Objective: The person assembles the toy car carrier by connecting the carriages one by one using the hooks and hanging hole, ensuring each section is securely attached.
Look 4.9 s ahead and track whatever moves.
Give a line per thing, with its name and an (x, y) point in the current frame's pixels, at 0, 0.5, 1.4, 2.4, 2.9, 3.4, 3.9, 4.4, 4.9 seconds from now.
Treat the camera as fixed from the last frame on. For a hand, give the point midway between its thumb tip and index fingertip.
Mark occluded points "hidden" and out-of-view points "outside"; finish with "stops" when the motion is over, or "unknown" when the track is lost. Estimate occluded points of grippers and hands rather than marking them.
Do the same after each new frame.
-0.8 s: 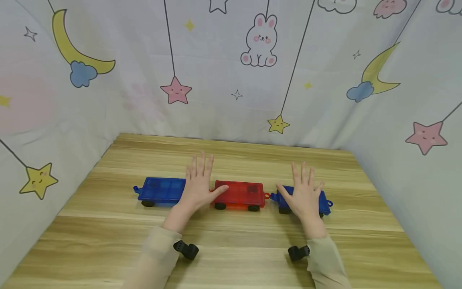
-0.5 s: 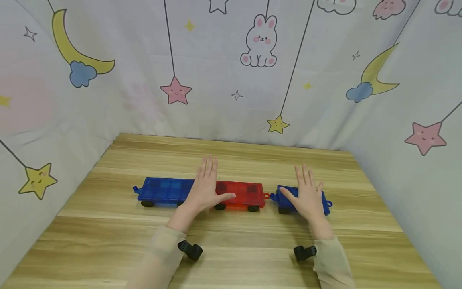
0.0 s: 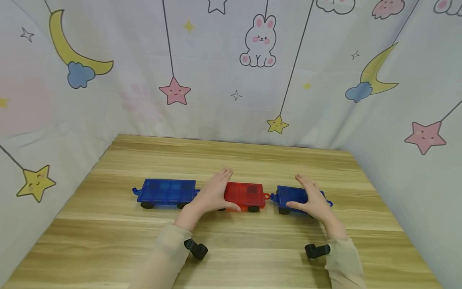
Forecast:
left hand: (233, 188) (237, 193) (236, 191) (237, 190) (237, 191) (237, 191) (237, 192) (222, 186) (192, 188)
right hand: (286, 188) (283, 195) (282, 196) (278, 195) (278, 195) unknown

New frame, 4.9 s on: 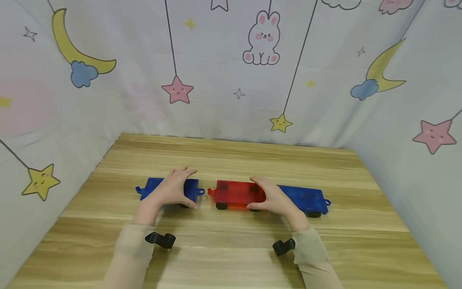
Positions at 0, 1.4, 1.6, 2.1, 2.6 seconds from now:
blue toy carriage: (170, 191) (175, 190) (175, 189) (177, 189) (179, 190)

